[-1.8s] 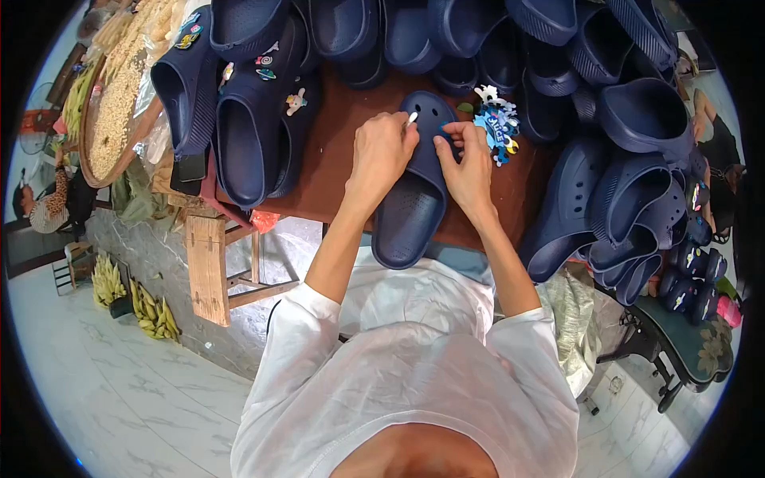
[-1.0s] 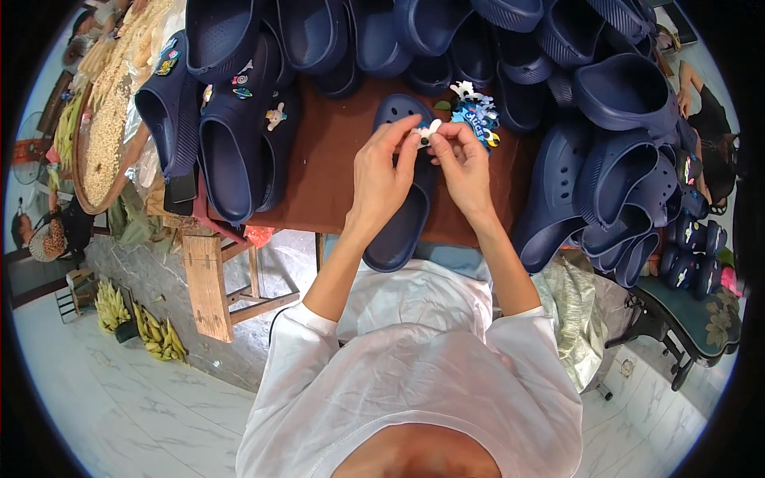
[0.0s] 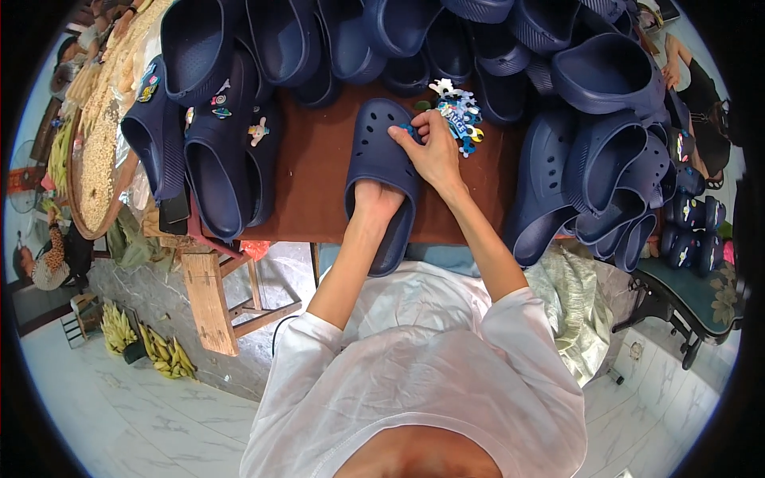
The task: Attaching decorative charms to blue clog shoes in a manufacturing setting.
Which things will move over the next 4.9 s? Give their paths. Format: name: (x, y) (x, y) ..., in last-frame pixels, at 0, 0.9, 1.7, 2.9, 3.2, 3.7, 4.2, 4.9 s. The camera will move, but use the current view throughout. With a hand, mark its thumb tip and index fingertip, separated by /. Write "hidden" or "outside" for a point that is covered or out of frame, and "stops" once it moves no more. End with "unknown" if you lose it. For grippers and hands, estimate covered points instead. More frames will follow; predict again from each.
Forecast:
navy blue clog: (382, 182) (381, 180) (387, 181) (373, 171) (331, 181) (307, 179) stops
navy blue clog: (201, 45) (201, 45) (201, 45) (201, 45) (201, 45) (201, 45) (205, 36) (381, 172)
blue Alice lettering charm: hidden outside outside outside outside outside (282, 0) (412, 97)
left hand: (372, 139)/(390, 127) (372, 164)/(385, 148) (360, 198)/(352, 170) (350, 191)/(344, 161) (308, 202)/(300, 179) (245, 109)/(225, 78) (226, 94)/(225, 66) (378, 290)/(383, 262)
right hand: (393, 132)/(418, 127) (462, 116)/(465, 104) (400, 234)/(429, 191) (403, 221)/(421, 181) (354, 233)/(378, 185) (381, 221)/(386, 191) (447, 159)/(453, 140) (444, 127)/(435, 118)

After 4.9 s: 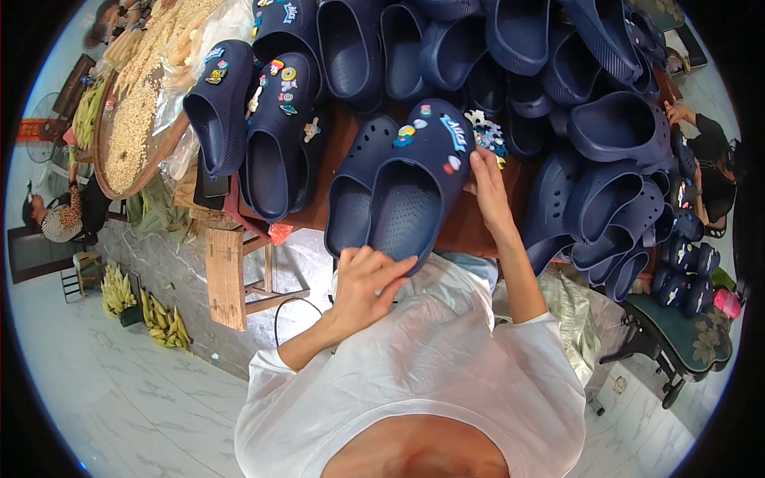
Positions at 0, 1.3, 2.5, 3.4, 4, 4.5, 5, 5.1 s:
navy blue clog: (417, 186) (425, 211) stops
blue Alice lettering charm: (453, 131) (446, 165) (457, 158) (485, 151) stops
yellow ring charm: (406, 131) hidden hidden hidden hidden (406, 172) stops
small red charm: (448, 168) (449, 207) stops
white heart charm: (454, 161) (452, 196) (450, 196) (471, 175) (483, 163) hidden hidden hidden
small pale blue charm: (420, 123) hidden hidden hidden hidden hidden (419, 164) (418, 164)
small pink and blue charm: (426, 110) (421, 146) hidden hidden hidden (479, 140) hidden hidden
left hand: (401, 282)/(411, 259) (417, 181)/(431, 154) (428, 153)/(428, 134) (425, 151)/(420, 131) (412, 151)/(419, 130) (476, 150)/(477, 136) (429, 167)/(410, 147) (426, 166)/(409, 148)
right hand: (472, 155)/(465, 145) (457, 168)/(463, 151) (448, 154)/(460, 153) (450, 189)/(458, 185) (485, 166)/(475, 164) (454, 195)/(462, 191) (446, 203)/(459, 202) (445, 202)/(458, 201)

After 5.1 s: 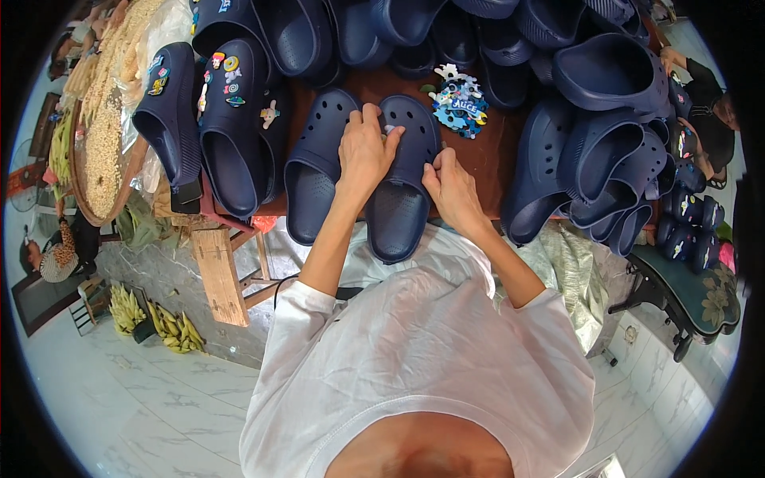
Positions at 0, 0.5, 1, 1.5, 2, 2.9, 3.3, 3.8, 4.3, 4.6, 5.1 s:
yellow ring charm: (385, 139) (382, 139) (380, 140) (383, 140) (380, 136) (386, 133) (391, 114) hidden hidden hidden hidden
small pale blue charm: (390, 129) (417, 112) (446, 95) hidden hidden hidden hidden hidden hidden hidden hidden
left hand: (400, 130)/(378, 114) (388, 124)/(383, 120) (453, 115)/(446, 98) (397, 145)/(375, 135) (379, 136)/(373, 135) (387, 135)/(377, 139) (390, 115)/(387, 110) (464, 96)/(458, 83) (419, 220)/(418, 205) (425, 185)/(421, 174) (419, 185)/(418, 171)
right hand: (425, 166)/(440, 164) (434, 168)/(441, 165) (432, 180)/(430, 169) (430, 177)/(428, 168) (424, 177)/(425, 168) (427, 176)/(430, 165) (429, 177)/(432, 166) (433, 179)/(433, 166) (433, 177)/(435, 166) (431, 179)/(430, 165) (425, 183)/(424, 163)

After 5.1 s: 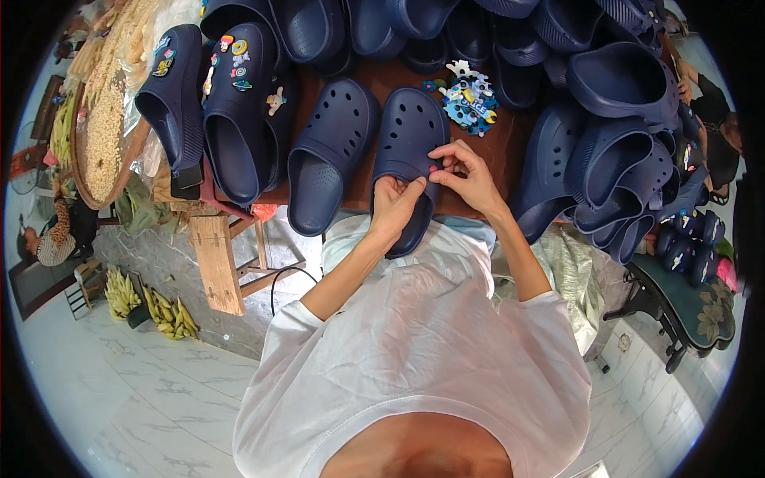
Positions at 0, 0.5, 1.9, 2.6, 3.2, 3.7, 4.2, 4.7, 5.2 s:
white cartoon character charm: hidden hidden (459, 97) (450, 92) (435, 130) (441, 137) (432, 131) stops
small red charm: (433, 168) (445, 143) hidden hidden hidden hidden hidden hidden hidden
left hand: (424, 180)/(424, 166) (427, 181)/(424, 167) (408, 158)/(408, 150) (400, 139)/(414, 128) (403, 139)/(415, 129) (406, 148)/(418, 139) (400, 141)/(411, 134) (398, 147)/(414, 137) (396, 149)/(411, 140)
right hand: (431, 179)/(431, 159) (448, 152)/(444, 144) (473, 77)/(471, 65) (449, 93)/(453, 87) (438, 135)/(440, 120) (443, 133)/(446, 124) (443, 131)/(442, 122) (427, 137)/(438, 124) (437, 136)/(445, 123)

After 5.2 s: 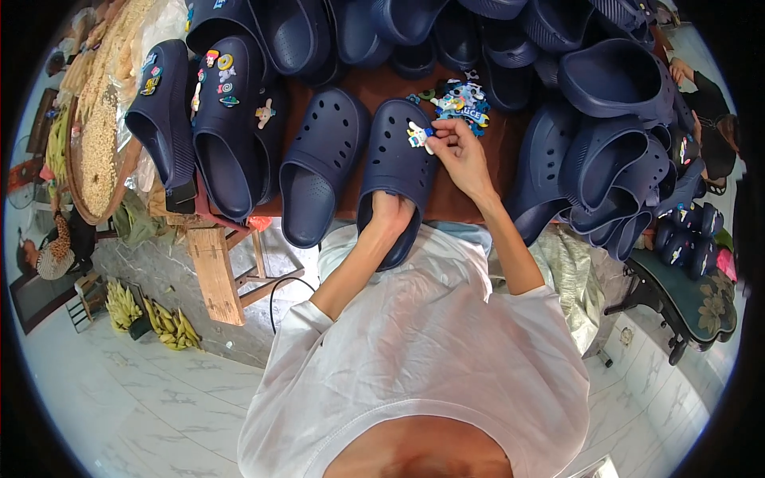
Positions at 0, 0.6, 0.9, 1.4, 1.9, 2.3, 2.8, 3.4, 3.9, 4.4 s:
blue Alice lettering charm: hidden hidden (481, 124) (452, 150) (430, 171) (423, 178) (422, 177) (425, 173) stops
yellow ring charm: hidden hidden hidden (451, 162) hidden hidden hidden (453, 169) (456, 167) (421, 112)
left hand: (387, 157)/(403, 147) (387, 174)/(400, 162) (400, 191)/(404, 172) (406, 191)/(409, 175) (410, 203)/(412, 177) (413, 196)/(415, 181) (414, 192)/(416, 183) (412, 192)/(412, 179) (396, 189)/(399, 176) (390, 163)/(399, 146)
right hand: (429, 142)/(436, 128) (474, 120)/(483, 115) (482, 133)/(488, 126) (459, 157)/(456, 150) (439, 171)/(433, 163) (432, 173)/(427, 163) (428, 172)/(429, 160) (456, 166)/(457, 159) (457, 171)/(462, 162) (424, 120)/(425, 108)

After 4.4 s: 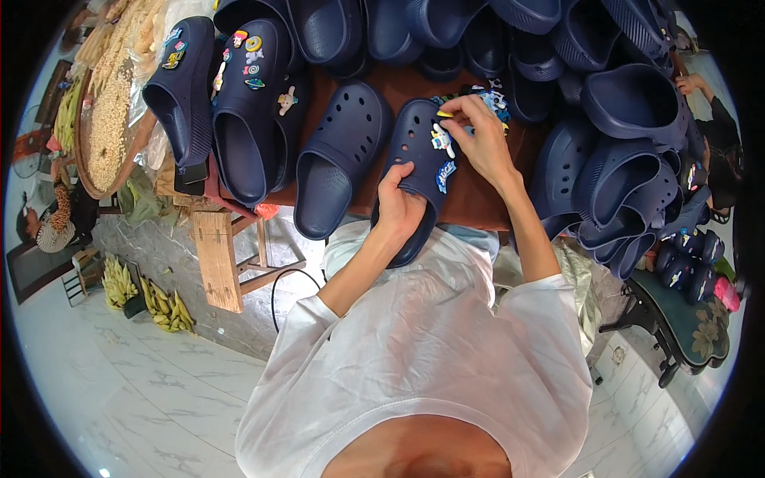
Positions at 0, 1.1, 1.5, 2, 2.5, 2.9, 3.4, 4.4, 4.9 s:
navy blue clog: (414, 179) (416, 197) (412, 201) stops
white cartoon character charm: (442, 141) (463, 172) (464, 178) (464, 182) (455, 181) (453, 178) (453, 177) (457, 182) (459, 185)
blue flower charm: (436, 100) (436, 100) (436, 100) (436, 100) (436, 100) (436, 100) (440, 106) (435, 161) (440, 160)
blue Alice lettering charm: (445, 176) (454, 207) (452, 214) (451, 216) (445, 214) (441, 212) (441, 212) (447, 213) (451, 214)
yellow ring charm: (445, 115) (448, 137) (449, 143) (450, 147) (442, 149) (439, 145) (440, 145) (447, 144) (450, 145)
left hand: (409, 162)/(419, 146) (431, 183)/(440, 169) (428, 191)/(438, 178) (425, 191)/(434, 176) (418, 191)/(427, 175) (407, 183)/(419, 173) (400, 176)/(420, 169) (414, 181)/(431, 172) (419, 185)/(435, 177)
right hand: (447, 123)/(449, 111) (452, 142)/(450, 129) (454, 150)/(449, 137) (453, 157)/(450, 142) (444, 155)/(445, 143) (453, 112)/(452, 104) (444, 108)/(449, 97) (445, 173)/(439, 162) (451, 165)/(449, 158)

